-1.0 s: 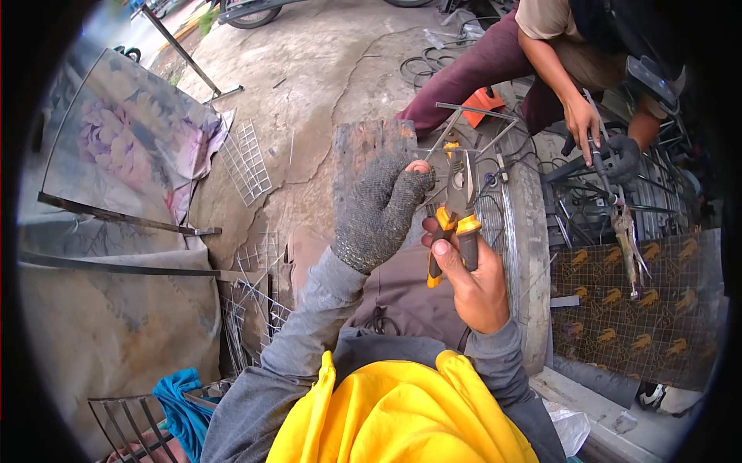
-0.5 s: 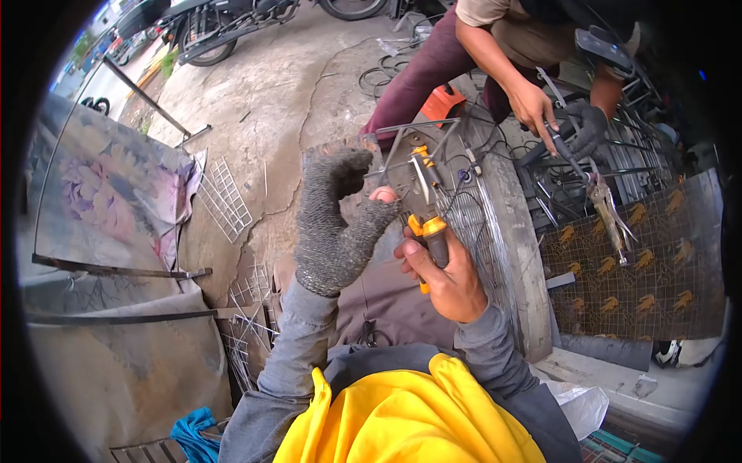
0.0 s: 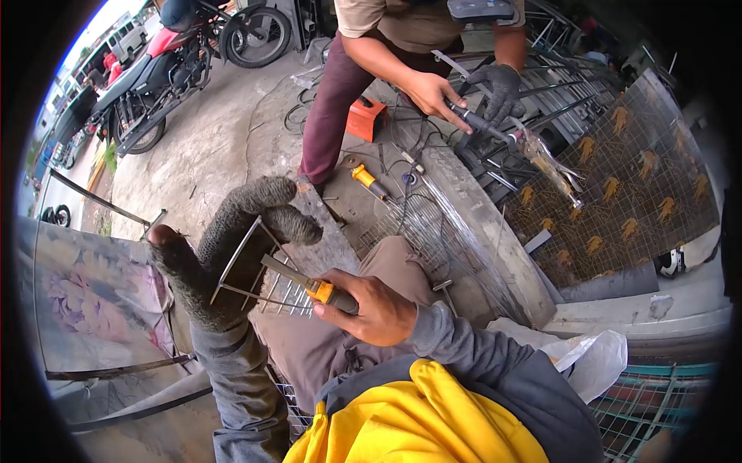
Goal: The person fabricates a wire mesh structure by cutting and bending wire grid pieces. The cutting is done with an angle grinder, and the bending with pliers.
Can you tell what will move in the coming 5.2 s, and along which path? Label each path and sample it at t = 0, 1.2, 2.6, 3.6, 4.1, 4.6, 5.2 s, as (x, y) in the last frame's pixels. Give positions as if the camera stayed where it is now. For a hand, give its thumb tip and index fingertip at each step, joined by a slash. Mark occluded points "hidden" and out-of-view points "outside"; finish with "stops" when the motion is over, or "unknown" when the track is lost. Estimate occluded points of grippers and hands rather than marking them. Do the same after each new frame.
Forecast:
yellow and black pliers: (313, 287) (306, 280) (326, 254) (298, 291) (302, 281) (317, 279) (312, 295)
tapered wire grid piece: (267, 284) (263, 278) (290, 211) (264, 287) (286, 276) (288, 257) (269, 264)
left hand: (141, 240)/(257, 195) (158, 219)/(258, 181) (280, 233)/(284, 229) (227, 282)/(254, 217) (254, 226)/(272, 210) (292, 228)/(286, 203) (251, 227)/(274, 225)
right hand: (320, 309)/(319, 290) (305, 305)/(309, 292) (314, 286)/(317, 280) (307, 315)/(304, 293) (311, 305)/(309, 283) (317, 302)/(321, 281) (327, 347)/(315, 331)

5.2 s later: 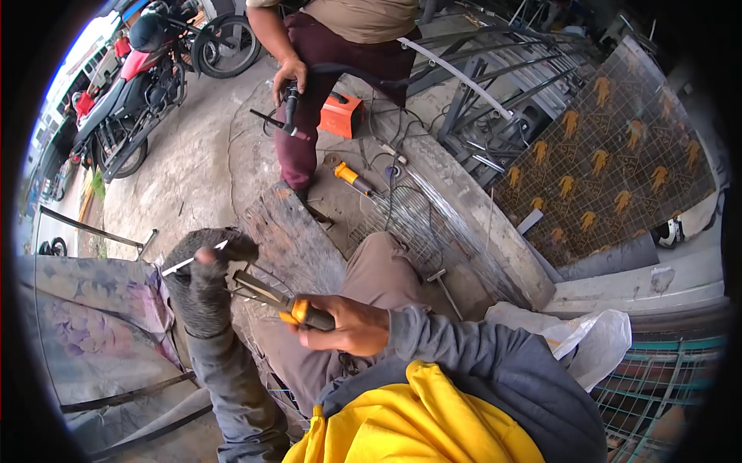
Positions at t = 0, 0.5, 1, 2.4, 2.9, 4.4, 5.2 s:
yellow and black pliers: (288, 306) (316, 308) (351, 268) (266, 304) (280, 314) (285, 335) (298, 344)
tapered wire grid piece: (238, 281) (214, 270) (203, 279) (213, 276) (213, 280) (219, 293) (249, 291)
left hand: (210, 251)/(236, 244) (153, 213)/(192, 189) (147, 228)/(176, 201) (179, 274)/(209, 240) (207, 272)/(222, 282) (190, 289)/(235, 281) (239, 337)/(253, 307)
right hand: (306, 357)/(295, 341) (321, 340)/(318, 331) (342, 290)/(340, 285) (271, 336)/(248, 326) (283, 339)/(274, 346) (298, 379)/(270, 375) (297, 371)/(302, 376)

